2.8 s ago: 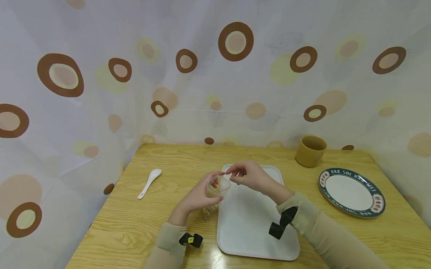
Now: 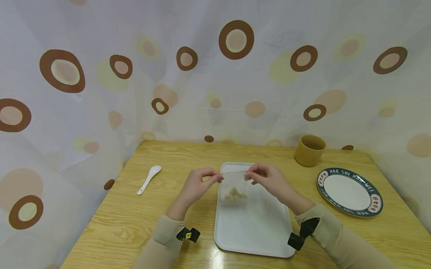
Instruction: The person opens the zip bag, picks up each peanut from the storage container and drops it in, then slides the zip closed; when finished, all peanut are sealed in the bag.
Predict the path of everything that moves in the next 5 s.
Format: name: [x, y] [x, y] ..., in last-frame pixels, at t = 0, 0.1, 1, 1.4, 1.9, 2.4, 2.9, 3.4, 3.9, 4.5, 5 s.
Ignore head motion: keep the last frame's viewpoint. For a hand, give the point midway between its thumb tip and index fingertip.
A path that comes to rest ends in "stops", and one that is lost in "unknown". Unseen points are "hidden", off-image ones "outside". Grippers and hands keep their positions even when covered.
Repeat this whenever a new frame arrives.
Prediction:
clear zip bag of peanuts: [234, 188] [233, 187] [240, 193] [240, 193] [242, 194] [236, 190] [235, 196] [235, 194] [235, 191] [236, 186] [227, 179]
left hand: [227, 176] [228, 176] [237, 179] [239, 179] [241, 180] [238, 178] [241, 181] [234, 180] [232, 176] [227, 167] [222, 174]
right hand: [251, 173] [251, 173] [248, 176] [246, 177] [245, 179] [247, 177] [244, 181] [251, 181] [252, 178] [243, 187] [238, 179]

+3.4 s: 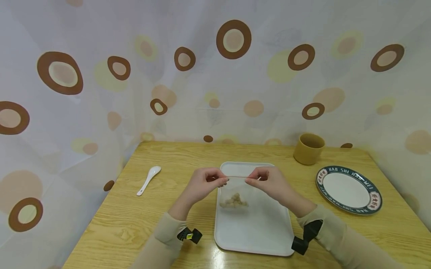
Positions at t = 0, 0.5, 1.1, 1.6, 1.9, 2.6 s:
clear zip bag of peanuts: [234, 194] [234, 190] [235, 186] [226, 179] [215, 179] [196, 190]
left hand: [233, 179] [231, 175] [226, 167] [221, 173] [215, 180] [193, 189]
right hand: [250, 180] [251, 177] [242, 186] [237, 179] [227, 176] [211, 183]

